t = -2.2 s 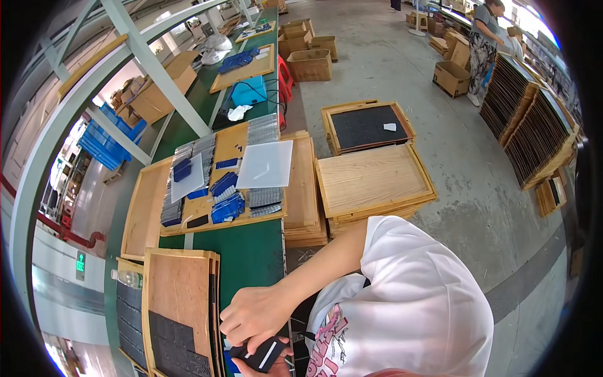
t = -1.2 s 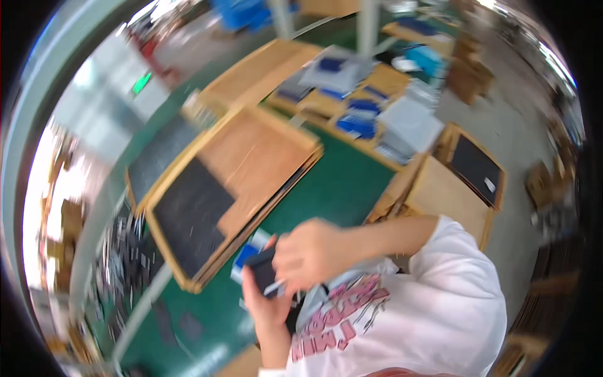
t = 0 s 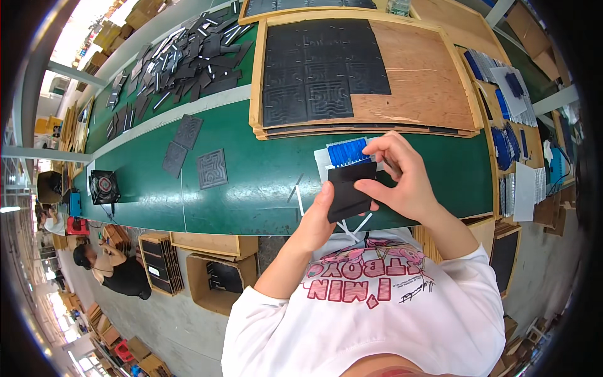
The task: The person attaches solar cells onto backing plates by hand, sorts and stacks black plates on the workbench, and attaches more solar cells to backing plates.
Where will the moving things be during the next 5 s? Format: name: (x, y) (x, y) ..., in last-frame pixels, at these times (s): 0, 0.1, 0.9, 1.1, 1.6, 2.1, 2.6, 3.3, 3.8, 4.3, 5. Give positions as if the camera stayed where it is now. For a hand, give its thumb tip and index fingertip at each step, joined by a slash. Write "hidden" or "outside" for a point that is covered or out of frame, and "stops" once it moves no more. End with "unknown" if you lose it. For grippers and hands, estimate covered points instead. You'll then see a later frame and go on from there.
black square backing plate: (351, 191) (352, 194) (292, 181) (292, 179) (293, 170) (340, 171) (340, 171) (342, 174) (341, 173) (344, 171) (337, 165)
blue solar cell string: (350, 160) (350, 160) (348, 164) (348, 163) (351, 162) (341, 168) (341, 168) (343, 170) (343, 169) (345, 169) (337, 164)
small blade with taped handle: hidden hidden (375, 174) (374, 174) (382, 176) (374, 183) (373, 184) (375, 184) (376, 184) (377, 183) (389, 168)
left hand: (319, 178)/(365, 174) (322, 182)/(365, 176) (300, 211)/(280, 151) (305, 214)/(275, 151) (309, 198)/(276, 148) (348, 203)/(321, 142) (350, 203)/(322, 142) (348, 210)/(325, 141) (348, 210)/(323, 140) (336, 184)/(323, 142) (339, 183)/(317, 141)
right hand: (358, 184)/(369, 155) (355, 184)/(365, 153) (361, 183)/(348, 153) (362, 184)/(347, 153) (364, 188)/(352, 147) (354, 196)/(340, 152) (355, 195)/(340, 152) (358, 189)/(338, 151) (362, 189)/(338, 149) (360, 187)/(342, 148) (361, 184)/(355, 158)

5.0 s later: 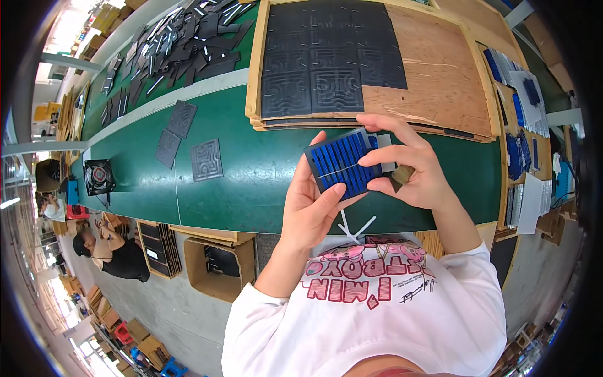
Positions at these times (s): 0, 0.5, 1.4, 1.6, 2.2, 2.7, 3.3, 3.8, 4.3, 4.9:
black square backing plate: (343, 166) (341, 164) (340, 158) (340, 156) (352, 166) (352, 157) (370, 168) (389, 93) stops
blue solar cell string: (344, 167) (342, 165) (341, 159) (340, 157) (352, 167) (354, 159) (372, 169) hidden hidden hidden
black square backing plate: (206, 160) (206, 160) (206, 160) (206, 160) (206, 160) (206, 160) (206, 160) (207, 161) (307, 165) (343, 190)
small blade with taped handle: (401, 175) (396, 173) (387, 177) (392, 171) (404, 157) (414, 145) (401, 169) (418, 102) (414, 134) hidden
left hand: (344, 187)/(322, 136) (341, 184)/(318, 135) (348, 179)/(315, 130) (347, 177)/(316, 129) (340, 180)/(332, 138) (328, 178)/(318, 165) (345, 179)/(353, 166) (220, 166)/(183, 157) (320, 191)/(271, 140) (303, 165)/(365, 163)
right hand: (368, 189)/(364, 162) (367, 183)/(360, 159) (362, 180)/(355, 132) (364, 181)/(358, 131) (365, 168)/(369, 116) (380, 152)/(382, 116) (368, 226)/(353, 128) (401, 119)/(396, 62) (380, 156)/(378, 118) (352, 192)/(364, 167)

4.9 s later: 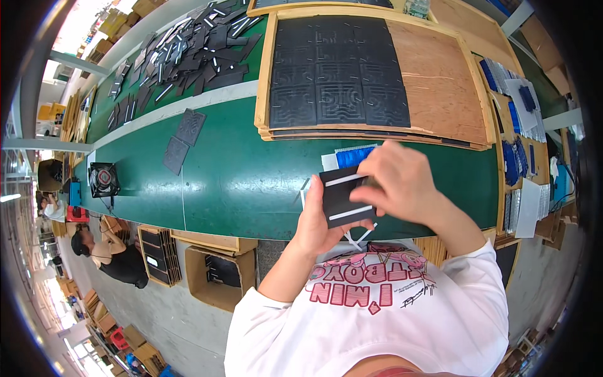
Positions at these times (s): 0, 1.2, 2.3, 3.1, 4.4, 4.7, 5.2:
black square backing plate: (346, 195) (299, 180) (301, 170) (348, 176) stops
blue solar cell string: (354, 158) (359, 169) (361, 168) (348, 171) (352, 169) (353, 168) (357, 167)
left hand: (309, 172)/(366, 171) (258, 173)/(295, 146) (316, 201)/(282, 143) (357, 210)/(332, 143) (358, 210)/(330, 141) (360, 210)/(331, 140) (363, 210)/(332, 142)
right hand: (354, 198)/(365, 174) (368, 193)/(363, 160) (373, 199)/(364, 157) (364, 202)/(356, 156) (366, 199)/(354, 155) (367, 198)/(356, 153) (362, 200)/(355, 154)

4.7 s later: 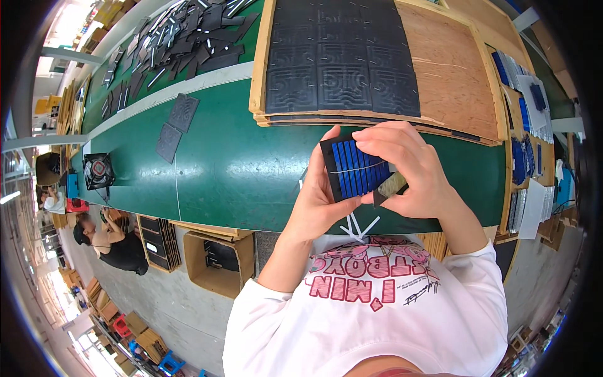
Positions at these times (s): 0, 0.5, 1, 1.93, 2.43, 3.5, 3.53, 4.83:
small blade with taped handle: (389, 187) (388, 187) (390, 187) (392, 185) (391, 185) (401, 169) (401, 169) (413, 144)
right hand: (371, 192)/(361, 145) (366, 195)/(360, 147) (368, 193)/(360, 144) (371, 191)/(362, 144) (373, 192)/(362, 142) (374, 178)/(368, 151) (375, 178)/(369, 150) (383, 153)/(383, 122)

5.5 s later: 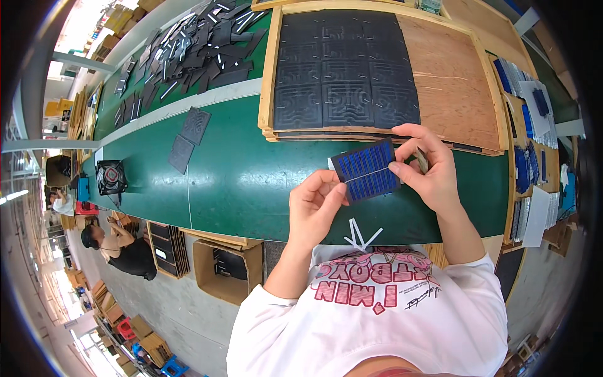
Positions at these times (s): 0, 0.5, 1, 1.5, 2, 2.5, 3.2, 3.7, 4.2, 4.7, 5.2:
black square backing plate: (367, 172) (406, 139) (419, 32) (416, 32) (416, 32) (416, 32) (416, 32) (416, 32) (416, 32) hidden hidden
blue solar cell string: (367, 172) (406, 139) hidden hidden hidden hidden hidden hidden hidden hidden hidden
small blade with taped handle: (420, 159) (434, 82) (435, 36) hidden hidden hidden hidden hidden hidden hidden hidden
black square backing plate: (181, 154) (181, 154) (181, 154) (185, 146) (237, 157) hidden hidden (221, 174) stops
black square backing plate: (195, 125) (195, 125) (195, 125) (193, 124) (259, 143) hidden hidden (259, 144) (253, 161) stops
black square backing plate: hidden hidden hidden hidden hidden hidden hidden hidden (123, 113) (122, 130) (137, 135)
left hand: (341, 184)/(342, 182) (346, 185)/(364, 169) (326, 198)/(341, 183) (213, 139)/(184, 127) (267, 160)/(246, 130) (154, 325)/(111, 214) unknown
right hand: (391, 167)/(395, 132) (400, 188)/(393, 100) (424, 50)/(422, 15) (436, 49)/(436, 15) (436, 119)/(433, 87) (452, 173)/(457, 156) (407, 194)/(407, 175) (280, 154)/(244, 128) (220, 146)/(215, 127) (161, 105)/(166, 79) (156, 100)/(153, 86)

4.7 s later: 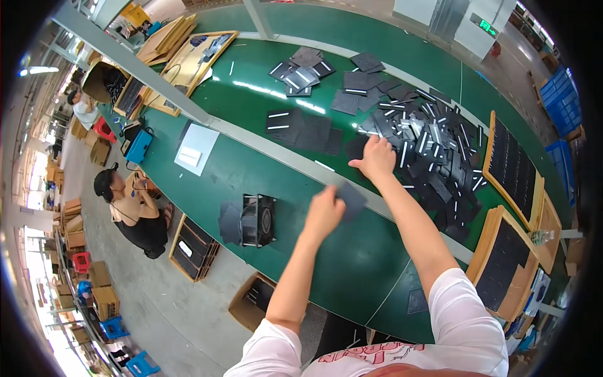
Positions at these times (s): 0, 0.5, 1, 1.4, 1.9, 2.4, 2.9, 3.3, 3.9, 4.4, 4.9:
black square backing plate: (349, 201) (378, 234) stops
stack of black backing plates: (304, 130) (316, 134) (307, 132) (323, 141) (355, 197) (385, 257) (396, 282) stops
small bunch of black backing plates: (350, 101) (350, 101) (350, 101) (350, 101) (350, 101) (350, 101) (350, 101) (341, 103) (342, 120) (338, 140) (324, 140)
black backing plate with white strips: (357, 83) (357, 83) (357, 83) (357, 83) (357, 83) (357, 83) (357, 83) (355, 91) (351, 108) (357, 96) (343, 137)
left hand: (339, 198)/(335, 191) (296, 127)/(273, 118) (289, 118)/(275, 117) (315, 140)/(289, 130) (347, 207)/(337, 190) (378, 271)/(368, 250) (349, 159)/(336, 138) (352, 115)/(339, 95) (345, 130)/(336, 117) (336, 141)/(324, 138) (330, 140)/(323, 142)
right hand: (354, 164)/(376, 144) (349, 153)/(351, 130) (329, 157)/(340, 127) (334, 154)/(345, 132) (364, 214)/(360, 184) (388, 274)/(391, 241) (367, 99)/(371, 82) (357, 109)/(356, 97) (380, 129)/(373, 121) (359, 109)/(365, 98) (360, 133)/(361, 131)

